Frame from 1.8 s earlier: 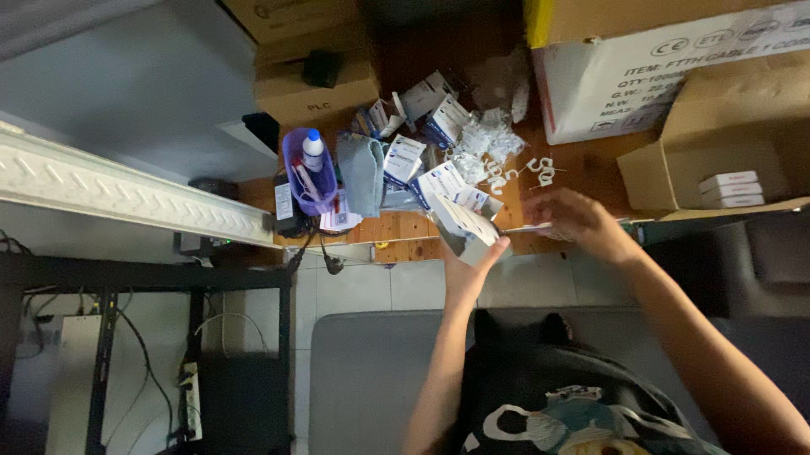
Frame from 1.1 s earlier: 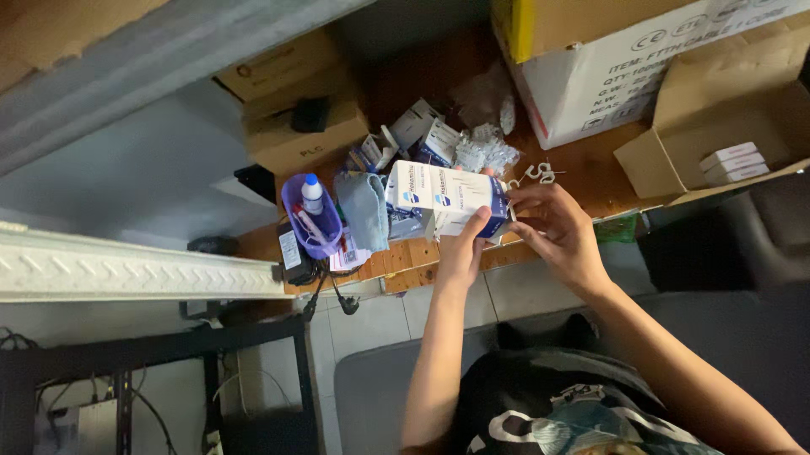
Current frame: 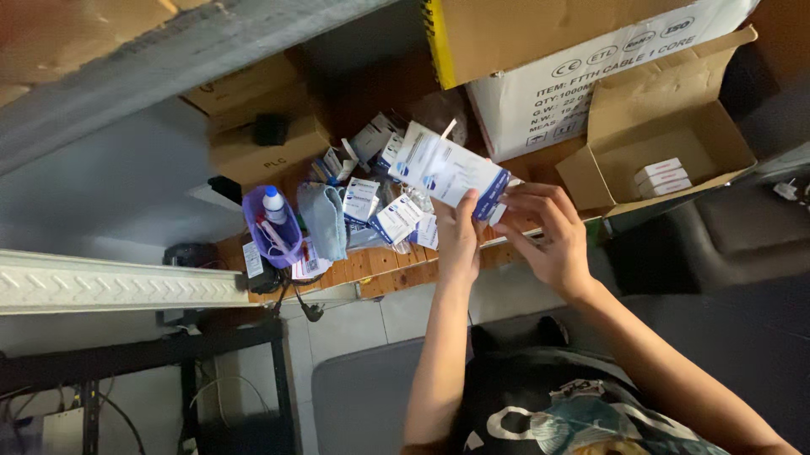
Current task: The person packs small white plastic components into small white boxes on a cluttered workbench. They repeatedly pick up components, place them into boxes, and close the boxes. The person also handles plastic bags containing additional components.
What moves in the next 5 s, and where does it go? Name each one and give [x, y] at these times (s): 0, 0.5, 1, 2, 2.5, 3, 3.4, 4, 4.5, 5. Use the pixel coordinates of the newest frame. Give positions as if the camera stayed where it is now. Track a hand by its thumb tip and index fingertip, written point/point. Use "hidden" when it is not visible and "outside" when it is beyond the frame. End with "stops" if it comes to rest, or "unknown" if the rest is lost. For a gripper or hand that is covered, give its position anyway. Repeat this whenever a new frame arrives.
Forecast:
small white and blue clip box: [458, 174] [465, 178] [470, 178] [464, 178] [462, 178] [463, 178] [462, 179] [470, 174] [470, 175] [477, 176]
left hand: [470, 192]/[447, 171] [483, 186]/[454, 181] [483, 186]/[458, 177] [481, 182]/[442, 179] [477, 182]/[434, 185] [476, 182]/[441, 177] [474, 182]/[451, 173] [482, 181]/[459, 178] [488, 188]/[457, 183] [484, 186]/[467, 171]
right hand: [500, 228]/[509, 198] [508, 214]/[514, 191] [511, 213]/[520, 192] [503, 227]/[521, 180] [502, 225]/[514, 191] [497, 223]/[526, 176] [499, 228]/[519, 184] [498, 223]/[515, 193] [510, 225]/[523, 206] [509, 229]/[498, 211]

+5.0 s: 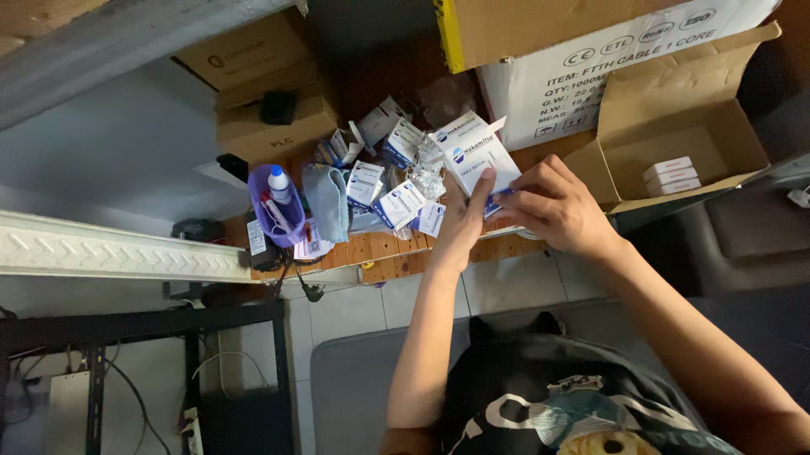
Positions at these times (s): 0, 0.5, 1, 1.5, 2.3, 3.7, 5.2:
small white and blue clip box: [480, 163] [488, 153] [474, 151] [472, 151] [463, 152] [487, 172] [437, 242]
left hand: [487, 174]/[471, 159] [459, 169]/[461, 149] [459, 150]/[496, 140] [463, 155]/[499, 146] [451, 157]/[484, 149] [514, 215]/[481, 154] [463, 262]/[432, 218]
right hand: [509, 218]/[499, 199] [510, 213]/[515, 193] [507, 201]/[518, 185] [517, 199]/[517, 191] [511, 208]/[503, 190] [525, 194]/[518, 165] [456, 243]/[450, 237]

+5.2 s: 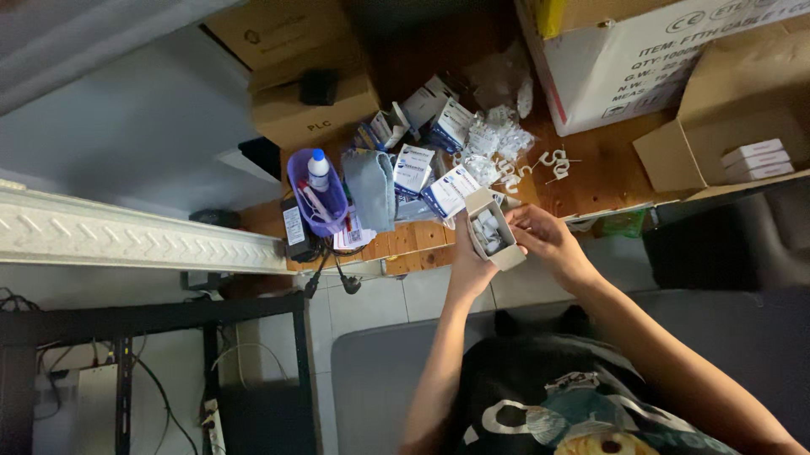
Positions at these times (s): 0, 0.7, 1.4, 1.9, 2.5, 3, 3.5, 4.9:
small white and blue clip box: [490, 230] [501, 243] [450, 236] [467, 233] [529, 219] [571, 214] [540, 216] [483, 225]
white plastic cable clip: [562, 161] [562, 161] [558, 159] [576, 155] [636, 128] [641, 207] hidden hidden
left hand: [521, 252]/[482, 204] [516, 271]/[496, 220] [479, 247]/[444, 218] [497, 245]/[457, 211] [566, 231]/[525, 200] [609, 228]/[565, 194] [578, 229]/[534, 197] [515, 240]/[475, 202]
right hand: [511, 232]/[504, 225] [527, 242]/[512, 231] [565, 169]/[559, 153] [577, 161]/[582, 150] [632, 147]/[633, 135] [632, 217]/[620, 199] [630, 176]/[615, 163] [560, 186]/[561, 169]

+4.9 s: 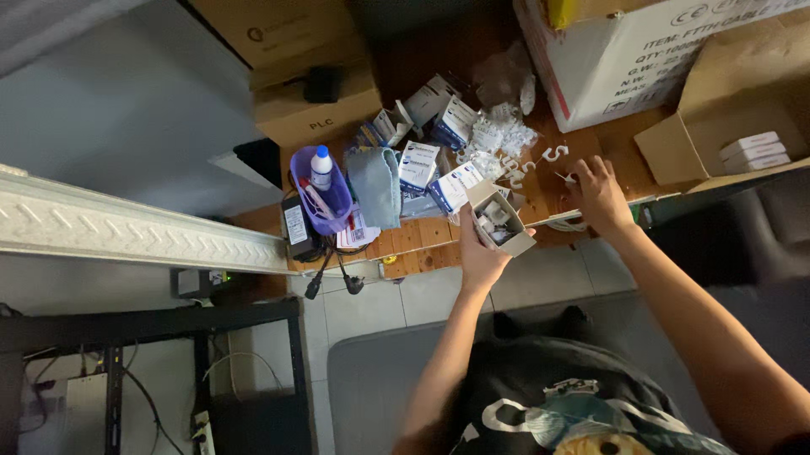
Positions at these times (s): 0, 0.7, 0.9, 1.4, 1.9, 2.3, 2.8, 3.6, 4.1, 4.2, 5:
small white and blue clip box: [497, 221] [520, 213] [535, 210] [560, 200] [509, 211] [471, 229] [460, 235] [507, 235] [592, 222] [613, 222] [676, 224]
white plastic cable clip: [571, 179] [558, 167] [580, 180] hidden hidden hidden hidden hidden hidden hidden hidden
white plastic cable clip: [549, 154] [549, 154] [549, 154] [549, 154] [549, 154] [550, 156] [561, 178] [629, 188] [678, 205] [692, 212] hidden
left hand: [531, 235]/[489, 198] [554, 222]/[503, 189] [568, 217]/[521, 188] [596, 208]/[539, 181] [544, 216]/[487, 197] [503, 228]/[458, 212] [492, 240]/[451, 218] [540, 243]/[482, 211] [632, 234]/[571, 200] [653, 237]/[589, 199] [729, 245]/[658, 199]
right hand: [569, 184]/[570, 167] [558, 192]/[563, 154] [578, 201]/[578, 164] [617, 191]/[614, 148] [585, 169]/[578, 147] [559, 173]/[554, 156] [563, 186]/[565, 176] [643, 200]/[641, 184] [694, 230]/[685, 206] [711, 234]/[698, 211] [779, 230]/[750, 218]

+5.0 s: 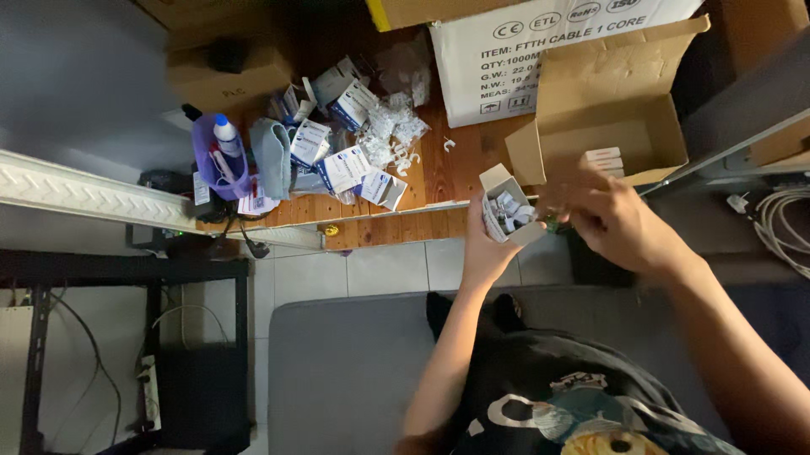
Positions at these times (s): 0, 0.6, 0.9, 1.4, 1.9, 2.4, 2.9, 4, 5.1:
small white and blue clip box: [509, 210] [505, 218] [500, 221] [441, 206] [347, 215] [338, 222] [337, 222] [384, 221] [406, 213]
white plastic cable clip: [449, 144] [449, 144] [449, 144] [449, 144] [449, 144] [449, 144] [449, 144] [449, 144] [488, 168]
white plastic cable clip: [415, 158] [415, 158] [415, 158] [415, 158] [415, 158] [415, 158] [447, 153] [450, 145] [450, 145]
left hand: [541, 230]/[502, 186] [536, 238]/[496, 195] [530, 242]/[488, 191] [465, 224]/[429, 182] [371, 224]/[343, 200] [361, 234]/[338, 207] [359, 233]/[338, 208] [412, 228]/[381, 206] [431, 221]/[406, 200]
right hand: [566, 218]/[539, 205] [550, 229]/[518, 211] [539, 228]/[503, 206] [466, 213]/[440, 193] [434, 171]/[428, 162] [418, 178]/[416, 167] [451, 157]/[452, 151] [473, 144]/[467, 136] [504, 170]/[502, 161]

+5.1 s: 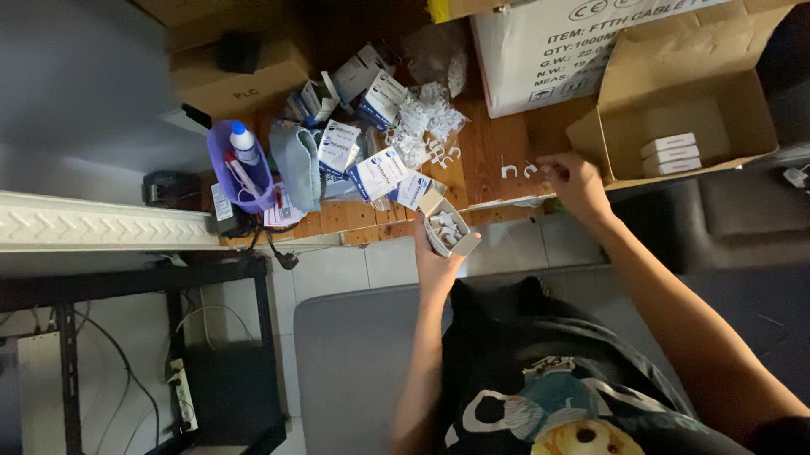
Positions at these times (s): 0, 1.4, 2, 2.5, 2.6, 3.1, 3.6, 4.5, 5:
small white and blue clip box: [445, 227] [383, 236] [430, 222] [496, 215] [505, 217] [534, 224] [502, 236] [356, 221] [353, 214]
white plastic cable clip: [532, 169] hidden [507, 160] [515, 201] [522, 212] hidden hidden hidden hidden
clear plastic bag of clips: [430, 115] [430, 115] [430, 115] [430, 115] [430, 115] [430, 115] [430, 115] [437, 90] [475, 97]
white and blue printed carton: [383, 100] [383, 100] [383, 100] [383, 100] [383, 100] [383, 100] [383, 100] [383, 100] [400, 90]
left hand: [476, 236]/[444, 212] [410, 246]/[378, 217] [454, 239]/[428, 201] [525, 239]/[487, 190] [536, 243]/[497, 191] [564, 248]/[519, 197] [542, 250]/[495, 211] [387, 228]/[352, 207] [378, 228]/[336, 198]
right hand: [546, 169]/[543, 159] [490, 154]/[489, 141] [514, 158]/[517, 150] [533, 210]/[531, 184] [538, 223]/[532, 195] [564, 261]/[550, 242] [538, 241]/[517, 224] [434, 121]/[436, 108] [441, 121]/[416, 108]

